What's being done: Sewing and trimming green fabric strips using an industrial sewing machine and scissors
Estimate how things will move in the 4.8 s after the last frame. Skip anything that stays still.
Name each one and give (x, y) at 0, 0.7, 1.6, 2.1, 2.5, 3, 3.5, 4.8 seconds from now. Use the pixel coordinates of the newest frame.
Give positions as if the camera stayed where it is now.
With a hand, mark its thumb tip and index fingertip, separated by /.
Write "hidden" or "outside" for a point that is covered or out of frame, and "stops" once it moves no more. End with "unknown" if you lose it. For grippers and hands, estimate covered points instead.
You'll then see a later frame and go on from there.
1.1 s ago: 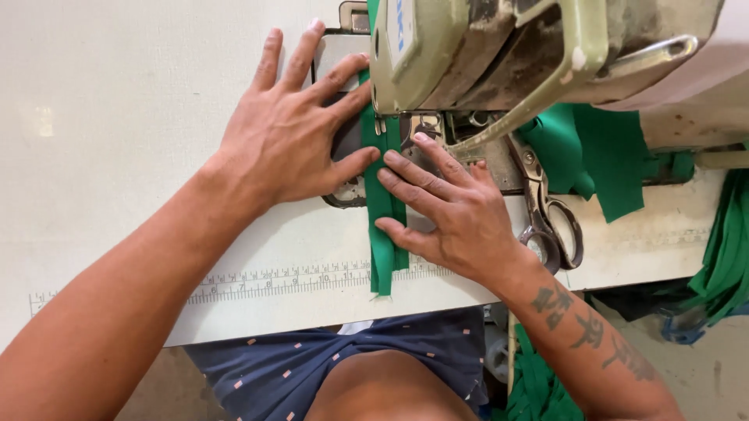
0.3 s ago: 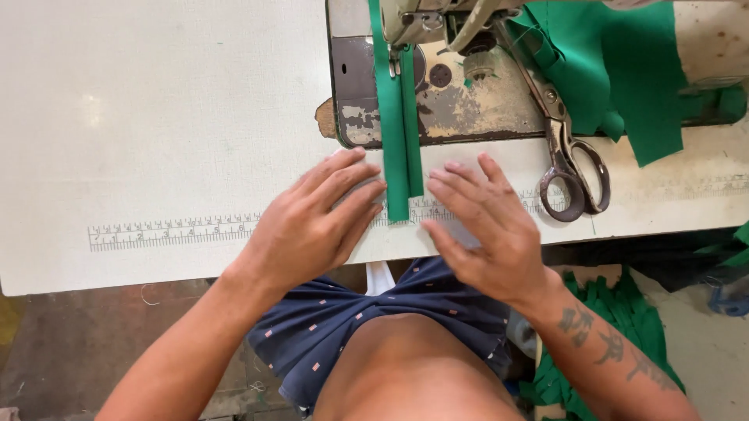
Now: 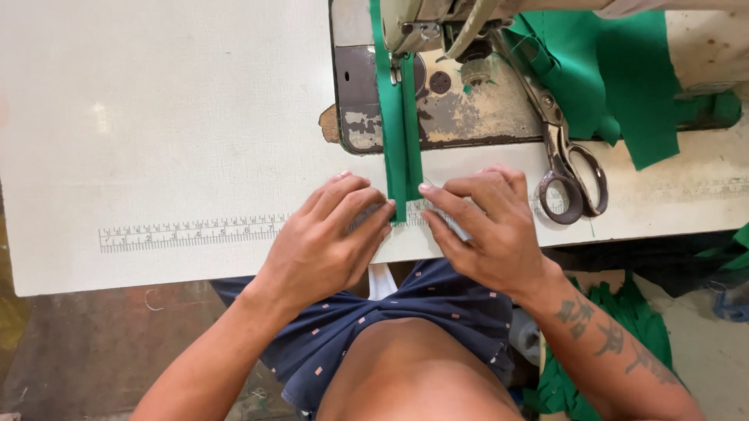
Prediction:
green fabric zipper strip: (397, 111) (398, 112) (399, 110) (399, 103) (394, 63) (388, 59) (389, 55) outside
left hand: (388, 223)/(390, 205) (387, 231)/(392, 216) (398, 159)/(406, 126) (387, 34)/(380, 35) outside (392, 103)/(387, 31) (395, 109)/(390, 24) outside
right hand: (426, 209)/(424, 190) (404, 249)/(397, 207) (405, 241)/(401, 198) (405, 230)/(402, 188) (401, 193)/(399, 151) (397, 186)/(395, 144) (392, 183)/(392, 139) unknown

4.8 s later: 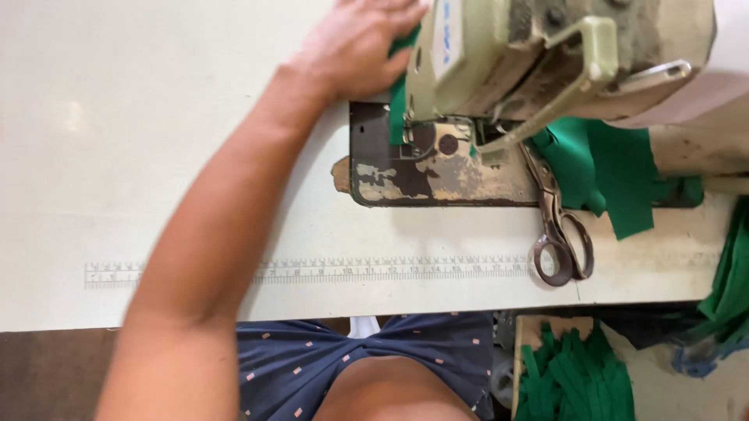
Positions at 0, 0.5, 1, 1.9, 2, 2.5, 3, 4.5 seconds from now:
green fabric zipper strip: (400, 64) (399, 7) (220, 21) (232, 294) (235, 294) (235, 290) (178, 220) (178, 220)
large metal scissors: (551, 215) (551, 215) (551, 215) (452, 370) (439, 374) (442, 360) (548, 219) (577, 256)
left hand: (418, 46)/(433, 14) (401, 76)/(421, 5) (284, 64)/outside (371, 314)/(300, 248) (371, 314)/(301, 249) (372, 320)/(306, 251) (331, 220)/(328, 189) (446, 145)/(434, 149)

